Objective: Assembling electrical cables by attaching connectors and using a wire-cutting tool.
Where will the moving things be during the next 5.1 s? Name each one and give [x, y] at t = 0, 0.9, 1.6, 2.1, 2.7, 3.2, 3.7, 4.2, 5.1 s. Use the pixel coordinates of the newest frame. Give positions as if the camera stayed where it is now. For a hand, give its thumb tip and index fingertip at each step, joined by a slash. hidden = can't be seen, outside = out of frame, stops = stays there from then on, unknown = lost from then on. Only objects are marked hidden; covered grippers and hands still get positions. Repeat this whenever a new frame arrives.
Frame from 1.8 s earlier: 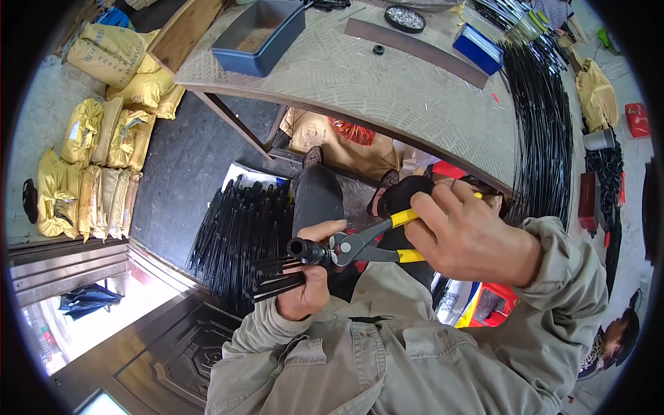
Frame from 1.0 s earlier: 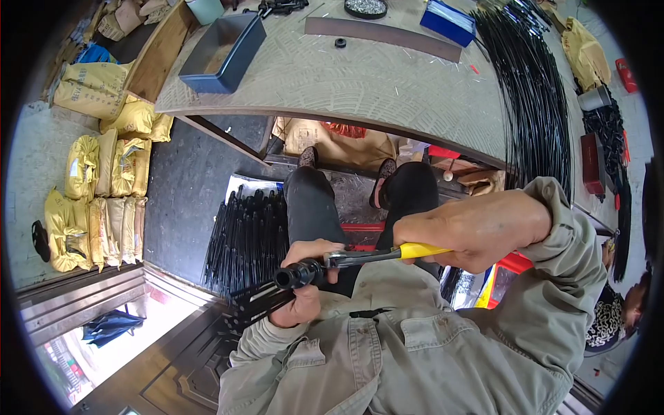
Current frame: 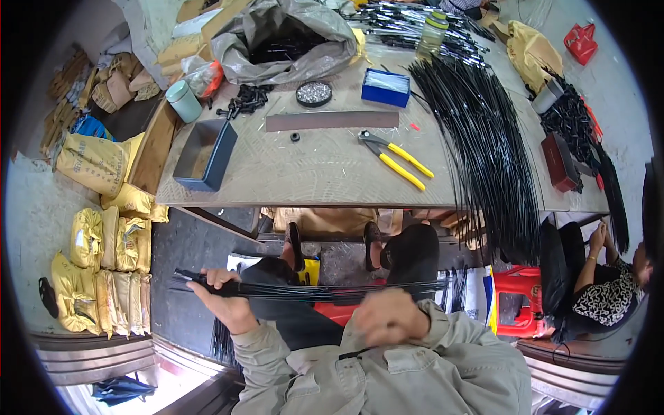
bundle of thin black rods: [296, 293] [335, 296] [321, 281] [318, 288] [339, 356] [331, 316] [338, 304] [307, 296] [327, 254]
small black plastic ring connector: [295, 137] [295, 137] [295, 137] [295, 137] [295, 137] [295, 137] [295, 137] [295, 137] [319, 222]
thin silver wire: hidden [332, 277] [323, 269] [314, 274] [326, 353] [333, 319] [341, 308] [298, 297] [323, 246]
left hand: [183, 285]/[199, 271] [343, 309]/[335, 284] [329, 293]/[311, 265] [330, 306]/[308, 271] [323, 381]/[347, 333] [334, 325]/[320, 288] [345, 305]/[325, 278] [326, 294]/[318, 275] [347, 257]/[340, 241]
right hand: [360, 334]/[349, 308] [319, 307]/[315, 292] [326, 288]/[321, 258] [325, 297]/[318, 270] [356, 365]/[345, 350] [337, 332]/[329, 296] [337, 314]/[332, 282] [325, 266]/[320, 251] [336, 222]/[327, 199]

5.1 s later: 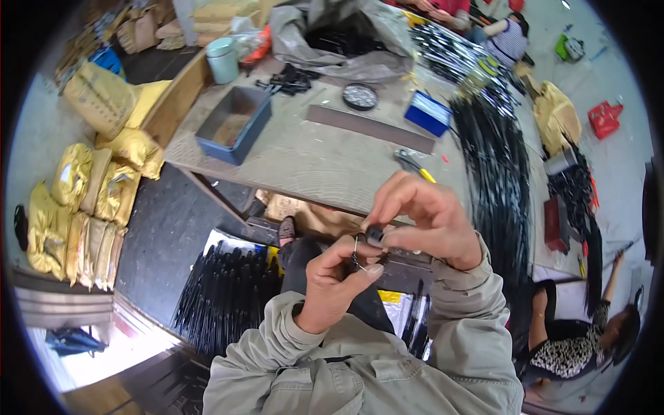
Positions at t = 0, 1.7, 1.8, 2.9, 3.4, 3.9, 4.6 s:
bundle of thin black rods: [358, 264] [377, 264] [376, 263] [367, 275] [358, 297] [335, 295] [322, 314]
small black plastic ring connector: [375, 234] [395, 248] [394, 247] [382, 258] [366, 286] [334, 290] [329, 313]
thin silver wire: [356, 255] [379, 255] [378, 255] [359, 250] [340, 278] [304, 284] [331, 306]
left hand: [377, 271]/[375, 254] [395, 267]/[390, 258] [395, 267]/[390, 258] [368, 272]/[358, 247] [350, 296]/[349, 277] [324, 303]/[314, 283] [316, 321]/[320, 308]
right hand: [385, 237]/[383, 213] [403, 260]/[403, 248] [402, 259]/[403, 248] [386, 263]/[388, 255] [364, 295]/[364, 278] [337, 308]/[343, 291] [333, 329]/[333, 305]

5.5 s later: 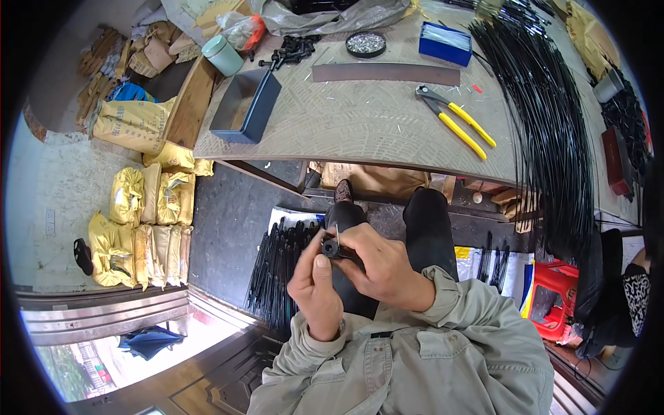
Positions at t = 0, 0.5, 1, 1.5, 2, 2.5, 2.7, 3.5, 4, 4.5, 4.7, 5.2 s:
yellow-handled cutting pliers: [449, 115] [449, 115] [449, 115] [449, 115] [445, 111] [446, 175] [388, 253] [396, 261] [403, 305] [409, 295] [418, 313] [392, 270]
bundle of thin black rods: [344, 254] [336, 287] [351, 295] [346, 296] [342, 285] [336, 292] [333, 289] [339, 284] [350, 314] [357, 304] [364, 315] [343, 289]
small black plastic ring connector: [330, 248] [318, 293] [331, 297] [335, 297] [335, 282] [331, 285] [328, 283] [329, 278] [341, 317] [350, 308] [355, 318] [335, 288]
thin silver wire: [337, 234] [342, 289] [354, 297] [351, 302] [349, 287] [345, 294] [344, 292] [353, 274] [359, 313] [365, 305] [363, 299] [356, 284]
left hand: [322, 256]/[312, 234] [329, 292]/[322, 262] [356, 307]/[341, 279] [360, 312]/[352, 288] [309, 289]/[360, 269] [319, 307]/[351, 286] [318, 305]/[348, 281] [326, 291]/[344, 267] [366, 350]/[378, 300] [380, 334]/[379, 280] [375, 351]/[393, 298] [344, 306]/[353, 258]
right hand: [340, 263]/[340, 236] [350, 281]/[342, 268] [358, 282]/[344, 274] [359, 285]/[339, 272] [456, 126]/[467, 119] [447, 183]/[435, 184] [398, 244]/[385, 227] [391, 257]/[391, 250] [425, 319]/[398, 277] [437, 303]/[418, 267] [462, 343]/[427, 325] [407, 272]/[403, 251]

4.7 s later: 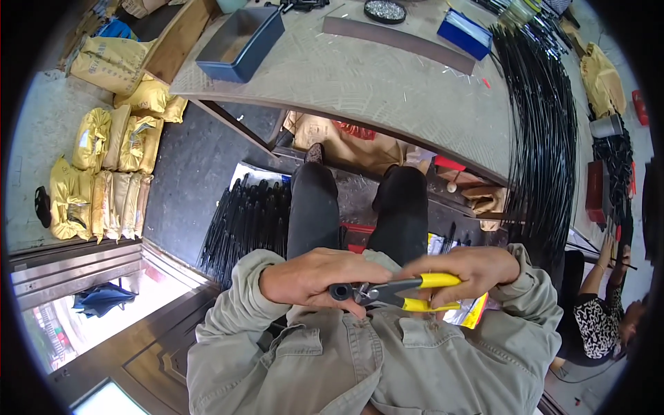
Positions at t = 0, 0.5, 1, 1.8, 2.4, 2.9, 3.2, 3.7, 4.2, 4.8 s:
yellow-handled cutting pliers: [407, 293] [381, 244] [410, 123] [389, 1] outside outside outside outside [363, 91] [392, 142]
bundle of thin black rods: [351, 289] [336, 258] [312, 214] [293, 187] [289, 190] [280, 185] [283, 188] [283, 189] [314, 190] [350, 212]
small black plastic ring connector: [340, 292] [326, 255] [306, 211] [288, 185] [283, 187] [273, 181] [275, 185] [275, 185] [315, 177] [349, 203]
thin silver wire: [350, 271] [344, 253] hidden hidden hidden hidden hidden hidden hidden hidden
left hand: [357, 331]/[388, 274] [337, 278]/[349, 223] [302, 210]/[327, 190] [280, 186]/[311, 174] [274, 188]/[306, 176] [261, 181]/[299, 170] [263, 185]/[299, 175] [262, 186]/[301, 175] [305, 180]/[345, 147] [342, 208]/[379, 166]
right hand: [448, 330]/[412, 307] [395, 248]/[396, 225] [396, 169]/[399, 163] [399, 19]/[402, 14] [398, 14]/[404, 10] outside outside [408, 7]/[414, 6] [354, 144]/[356, 136] [382, 178]/[388, 160]

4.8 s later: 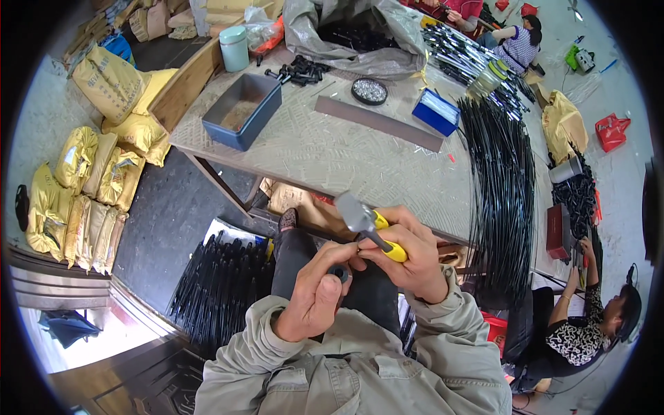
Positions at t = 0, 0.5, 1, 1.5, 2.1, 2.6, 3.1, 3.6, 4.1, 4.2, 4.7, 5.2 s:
yellow-handled cutting pliers: [373, 228] [371, 120] [382, 120] [399, 136] [425, 177] [443, 212] [421, 285] [444, 242] [449, 271] [442, 280] [425, 259] [458, 279]
bundle of thin black rods: [339, 280] [332, 239] [341, 220] [343, 181] hidden hidden hidden hidden hidden hidden hidden hidden
small black plastic ring connector: [338, 273] [337, 162] [337, 166] [339, 175] [339, 214] [358, 260] [355, 301] [374, 310] [364, 295] [365, 294] [369, 294] [373, 297]
left hand: [334, 278]/[360, 244] [367, 159]/[362, 152] [370, 165]/[364, 151] [368, 175]/[370, 153] [372, 213]/[377, 186] [348, 253]/[382, 249] [349, 303]/[377, 269] [362, 320]/[397, 285] [358, 294]/[384, 270] [362, 295]/[384, 269] [369, 296]/[387, 272] [367, 298]/[395, 282]
right hand: [361, 252]/[367, 238] [365, 148]/[371, 140] [364, 148]/[367, 142] [368, 155]/[379, 145] [375, 191]/[380, 190] [403, 247]/[398, 240] [379, 281]/[395, 271] [412, 282]/[399, 281] [393, 271]/[399, 267] [388, 273]/[398, 265] [386, 280]/[394, 266] [405, 291]/[403, 286]

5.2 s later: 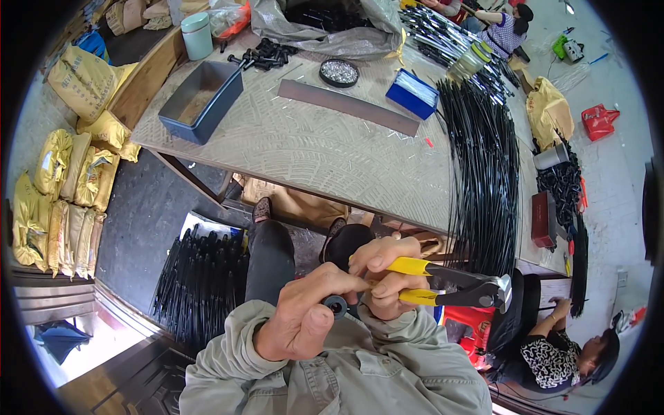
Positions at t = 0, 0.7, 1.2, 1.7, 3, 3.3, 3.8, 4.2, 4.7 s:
yellow-handled cutting pliers: [436, 282] [403, 319] [390, 304] [375, 293] [381, 290] [366, 280] [364, 287] [356, 297] [317, 310]
small black plastic ring connector: [335, 306] [330, 310] [309, 304] [293, 303] [290, 301] [293, 297] [288, 297] [277, 297] [245, 289]
left hand: [325, 312]/[363, 286] [321, 320]/[344, 295] [300, 321]/[326, 291] [264, 321]/[314, 292] [266, 319]/[311, 287] [281, 307]/[309, 283] [268, 316]/[308, 285] [258, 313]/[300, 283] [220, 300]/[271, 278]
right hand: [373, 297]/[372, 289] [340, 319]/[345, 300] [323, 314]/[324, 294] [312, 306]/[310, 297] [303, 303]/[307, 291] [303, 306]/[316, 287] [301, 302]/[303, 287] [295, 308]/[294, 290] [274, 299]/[269, 279]

